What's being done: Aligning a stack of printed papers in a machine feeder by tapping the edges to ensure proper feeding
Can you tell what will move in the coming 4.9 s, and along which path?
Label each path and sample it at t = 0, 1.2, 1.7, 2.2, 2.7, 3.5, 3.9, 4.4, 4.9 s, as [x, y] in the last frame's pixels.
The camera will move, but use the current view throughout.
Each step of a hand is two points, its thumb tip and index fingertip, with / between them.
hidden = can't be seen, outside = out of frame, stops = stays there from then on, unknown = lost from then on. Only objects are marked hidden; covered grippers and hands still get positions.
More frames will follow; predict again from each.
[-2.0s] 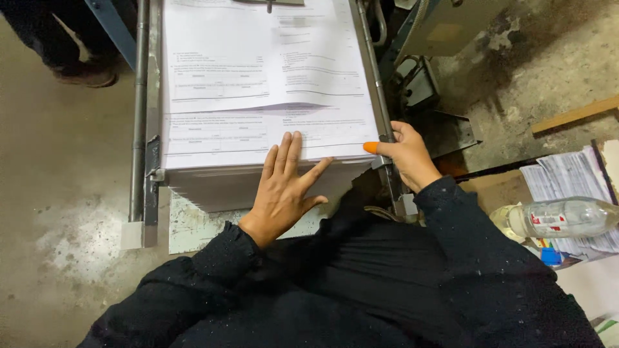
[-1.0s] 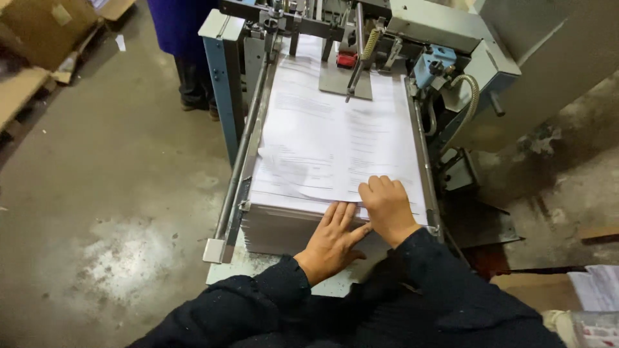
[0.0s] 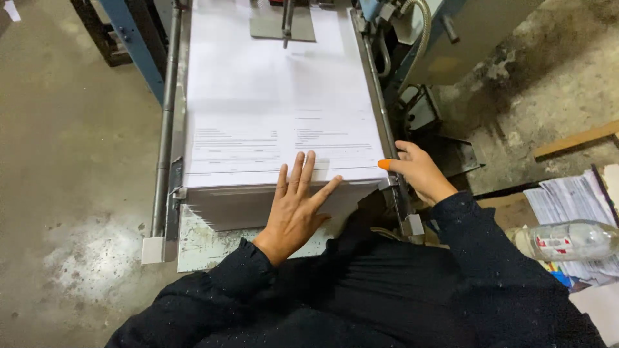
left hand: [326, 217]/[343, 174] [343, 232]/[348, 177] [341, 226]/[347, 176] [342, 224]/[347, 176] [340, 225]/[347, 176] [342, 221]/[347, 176] [340, 225]/[349, 176] stops
right hand: [387, 164]/[401, 144] [371, 170]/[387, 149] [371, 171]/[390, 149] [371, 171]/[390, 149] [370, 171]/[390, 149] [366, 167]/[390, 149] stops

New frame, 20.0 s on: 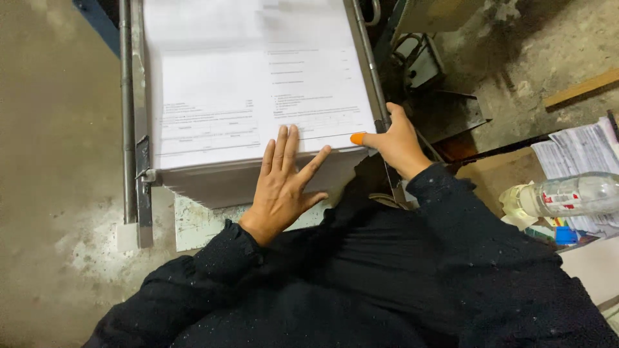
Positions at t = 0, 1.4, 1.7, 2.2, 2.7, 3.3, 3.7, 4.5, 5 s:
printed white paper sheet: hidden hidden hidden [251, 50] [251, 50] [237, 19] [236, 49] [247, 61] hidden
left hand: [327, 196]/[331, 145] [326, 196]/[329, 146] [326, 200]/[332, 147] [325, 196]/[331, 145] [324, 198]/[329, 147] [315, 198]/[327, 151] [314, 198]/[321, 155] [314, 200]/[328, 152] [317, 192]/[327, 148]
right hand: [357, 138]/[390, 106] [356, 134]/[389, 104] [354, 137]/[388, 107] [360, 139]/[390, 108] [356, 128]/[390, 92] [301, 79]/[295, 82] [304, 122]/[300, 125] [356, 136]/[379, 112] [367, 134]/[391, 110]

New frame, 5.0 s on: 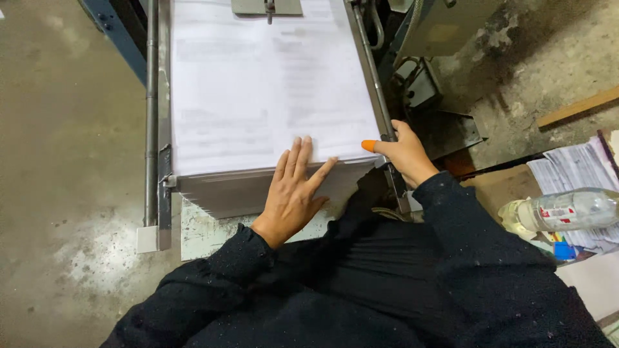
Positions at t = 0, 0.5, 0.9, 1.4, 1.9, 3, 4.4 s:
left hand: [324, 199]/[336, 156] [329, 204]/[338, 158] [327, 202]/[337, 157] [330, 201]/[337, 157] [331, 200]/[338, 156] [333, 205]/[338, 158] [337, 207]/[340, 157]

